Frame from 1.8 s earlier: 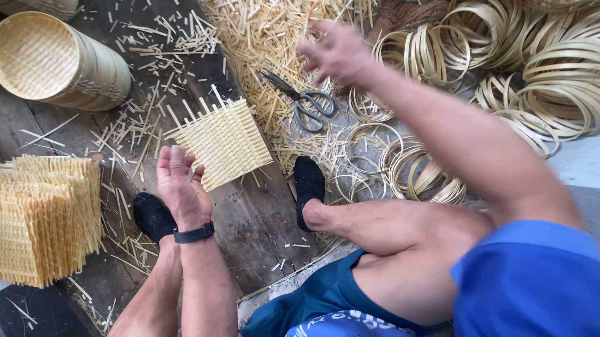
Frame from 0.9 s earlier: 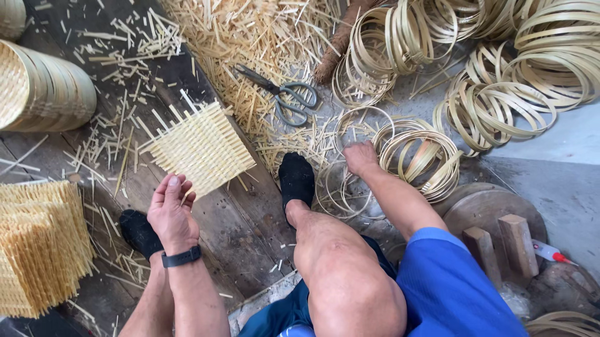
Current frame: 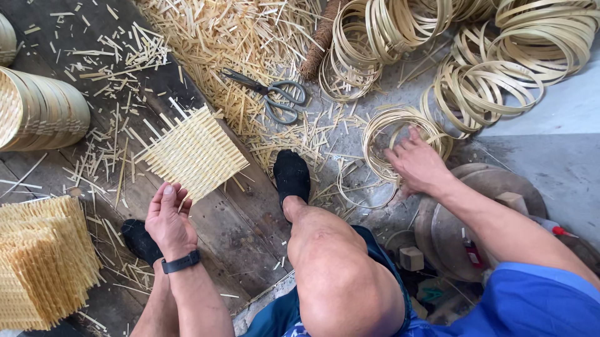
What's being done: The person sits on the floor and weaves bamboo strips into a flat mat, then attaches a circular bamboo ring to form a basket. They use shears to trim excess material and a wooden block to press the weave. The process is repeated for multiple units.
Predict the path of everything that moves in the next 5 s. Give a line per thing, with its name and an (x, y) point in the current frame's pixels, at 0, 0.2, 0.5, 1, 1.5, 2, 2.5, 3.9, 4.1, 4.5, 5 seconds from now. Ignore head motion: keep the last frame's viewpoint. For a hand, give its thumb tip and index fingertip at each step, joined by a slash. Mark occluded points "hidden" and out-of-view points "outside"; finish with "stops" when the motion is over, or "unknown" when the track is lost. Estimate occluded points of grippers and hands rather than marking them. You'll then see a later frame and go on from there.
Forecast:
thin bamboo ring (basket rim): hidden hidden hidden hidden (332, 119) (434, 35) (240, 116) (237, 223) (240, 223) (243, 215) (173, 175)
bunch of bamboo rings: (405, 142) (402, 139) (430, 73) (450, 35) (450, 35) hidden hidden hidden hidden hidden hidden
left hand: (168, 190)/(167, 185) (169, 190)/(168, 185) (167, 191)/(165, 186) (173, 194)/(171, 189) (174, 193)/(172, 188) (176, 185)/(172, 180) (201, 155)/(219, 144) (140, 173)/(201, 181) (139, 176)/(200, 198) (140, 175)/(190, 194) (114, 186)/(137, 192)
right hand: (401, 188)/(392, 152) (409, 166)/(411, 164) (428, 103)/(433, 96) (360, 162)/(353, 132) (348, 140)/(347, 134) outside/(436, 25) (284, 76)/(279, 81) (195, 211)/(176, 206) (191, 208)/(176, 209) (186, 204)/(171, 198) (189, 118)/(192, 145)

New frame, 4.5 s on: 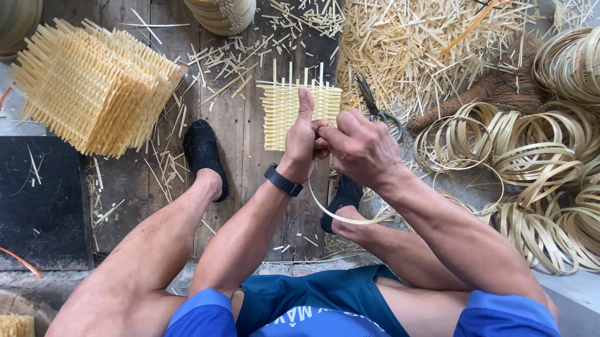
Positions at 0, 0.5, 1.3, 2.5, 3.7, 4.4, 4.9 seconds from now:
woven bamboo mat (shaped into a round basket): (292, 114) (292, 114) (292, 114) (292, 114) (292, 114) (292, 114) (315, 119)
thin bamboo ring (basket rim): (352, 182) (325, 113) (319, 130) (299, 118) (306, 124) (308, 124) (312, 123)
left hand: (302, 94)/(316, 136) (276, 85)/(284, 102) (278, 97)/(274, 120) (259, 97)/(264, 104) (277, 128)/(270, 122) (278, 126)/(271, 123) (300, 98)/(299, 90)
right hand: (323, 140)/(321, 127) (382, 87)/(364, 105) (362, 94)/(373, 123) (336, 128)/(334, 109) (337, 125)/(338, 122) (336, 124)/(341, 120) (309, 149)/(307, 163)

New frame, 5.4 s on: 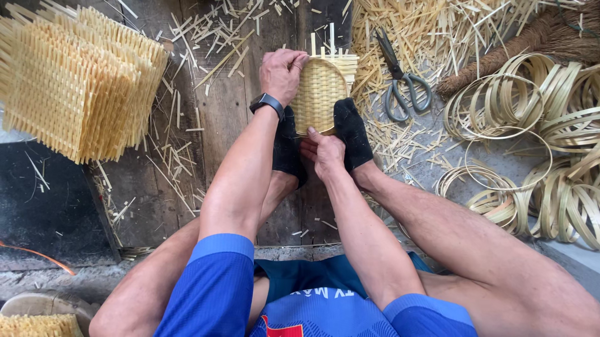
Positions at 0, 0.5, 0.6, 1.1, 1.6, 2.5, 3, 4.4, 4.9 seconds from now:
woven bamboo mat (shaped into a round basket): (319, 95) (318, 95) (319, 94) (312, 97) (306, 94) (308, 100) (319, 113) hidden hidden
round wooden pressing block with handle: hidden hidden hidden hidden hidden hidden (316, 121) (328, 90) (327, 90)
large metal shears: (399, 78) (399, 78) (399, 78) (399, 78) (399, 78) (399, 78) (399, 78) (392, 68) (384, 102)
left hand: (305, 56)/(303, 55) (303, 56)/(302, 57) (301, 57)/(302, 58) (299, 59)/(301, 62) (297, 55)/(293, 51) (272, 95)/(274, 102) (258, 128)/(260, 107) (347, 106)/(306, 82) (338, 115)/(315, 70)
right hand: (310, 128)/(309, 132) (309, 131)/(309, 144) (307, 130)/(307, 140) (315, 68)/(316, 58) (312, 34)/(305, 39) (310, 76)/(322, 67) (334, 148)/(333, 135) (390, 88)/(411, 72) (385, 119)/(402, 111)

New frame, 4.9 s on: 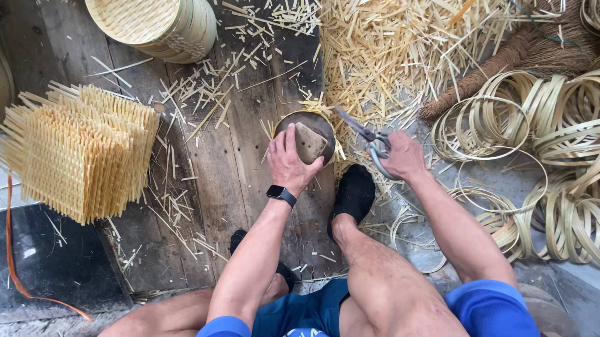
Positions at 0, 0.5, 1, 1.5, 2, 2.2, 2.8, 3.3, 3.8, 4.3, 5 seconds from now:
round wooden pressing block with handle: (305, 139) (305, 143) (310, 143) (309, 144) (310, 146) (309, 146) (310, 149) (312, 154) (303, 153) stops
large metal shears: (369, 137) (358, 130) (355, 132) (359, 146) (361, 140) (358, 138) (362, 134) (358, 134) (352, 137) (352, 136) (344, 134)
left hand: (319, 160)/(290, 124) (314, 166)/(297, 125) (327, 157)/(289, 127) (328, 156)/(287, 129) (328, 165)/(294, 127) (322, 166)/(295, 126) (320, 170)/(306, 128) (307, 175)/(324, 139) (318, 172)/(293, 131) (313, 163)/(284, 131) (305, 174)/(300, 135)
right hand: (371, 155)/(387, 144) (371, 135)/(381, 128) (360, 145)/(378, 131) (359, 163)/(379, 147) (365, 153)/(383, 141) (369, 144)/(383, 139) (372, 140)/(389, 132) (367, 142)/(386, 131) (357, 149)/(377, 132) (358, 148)/(380, 133) (360, 142)/(373, 136)

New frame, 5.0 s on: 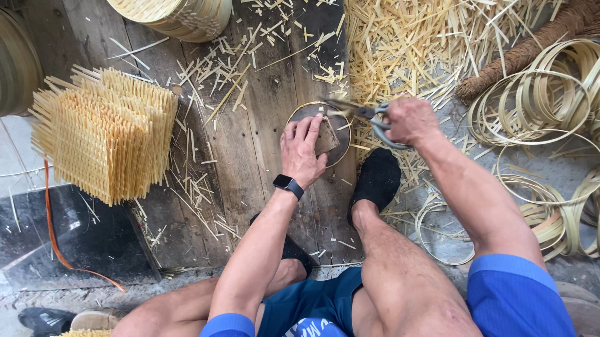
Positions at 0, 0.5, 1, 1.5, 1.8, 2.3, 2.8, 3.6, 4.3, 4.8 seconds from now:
woven bamboo mat (shaped into a round basket): hidden hidden hidden hidden hidden hidden hidden (324, 129) (306, 129) (298, 119)
thin bamboo ring (basket rim): (319, 135) (320, 137) (326, 137) (329, 137) (327, 141) (326, 137) (326, 143) (325, 133) (306, 129) (298, 119)
round wooden pressing block with handle: (319, 135) (320, 137) (326, 140) (329, 139) (327, 142) (325, 134) (326, 143) (332, 138) (392, 126) (415, 134)
large metal shears: (367, 113) (368, 111) (412, 88) stops
left hand: (323, 156)/(319, 114) (312, 156)/(339, 126) (319, 106)/(318, 105) (322, 100)/(321, 99) (303, 134)/(302, 134) (296, 139)/(302, 146) (317, 159)/(318, 168) (313, 162)/(306, 151) (277, 107)/(286, 128) (324, 143)/(323, 129)
right hand: (385, 122)/(400, 116) (391, 118)/(402, 118) (358, 128)/(363, 119) (351, 123)/(355, 123) (355, 143)/(355, 144) (355, 145)/(352, 147) (349, 152)/(348, 155) (331, 157)/(355, 124) (393, 135)/(408, 106) (405, 141)/(437, 120)

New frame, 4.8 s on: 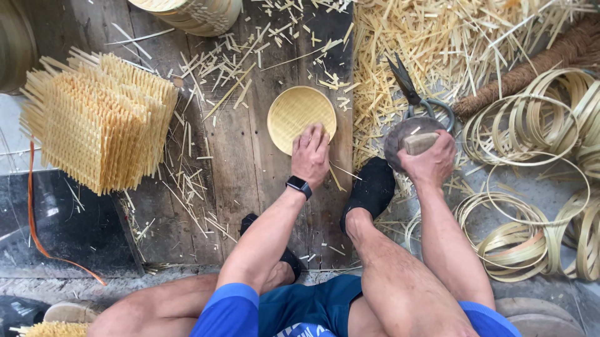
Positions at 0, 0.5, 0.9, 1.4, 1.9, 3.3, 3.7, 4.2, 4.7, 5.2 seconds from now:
woven bamboo mat (shaped into a round basket): (301, 120) outside outside outside outside outside outside outside outside hidden
thin bamboo ring (basket rim): (301, 120) outside outside outside outside outside outside outside hidden hidden
round wooden pressing block with handle: (416, 144) (415, 145) (414, 143) (415, 143) (413, 125) (312, 125) (313, 125) (315, 128) (323, 139) hidden
square woven bamboo mat: hidden hidden hidden hidden (89, 102) (95, 109) (113, 111) (101, 112) (248, 113) (313, 131)
left hand: (325, 146)/(326, 131) (191, 2)/outside outside outside (211, 12)/outside (166, 133)/(144, 116) (112, 146)/(100, 151) (75, 141)/(78, 146) (206, 124)/(196, 113) (285, 133)/(277, 122)
right hand: (405, 150)/(439, 132) (406, 150)/(439, 134) (405, 149)/(440, 132) (405, 149)/(441, 131) (406, 132)/(440, 112) (342, 145)/(338, 152) (343, 145)/(339, 151) (344, 147)/(340, 153) (380, 126)/(358, 125) (343, 128)/(350, 118)

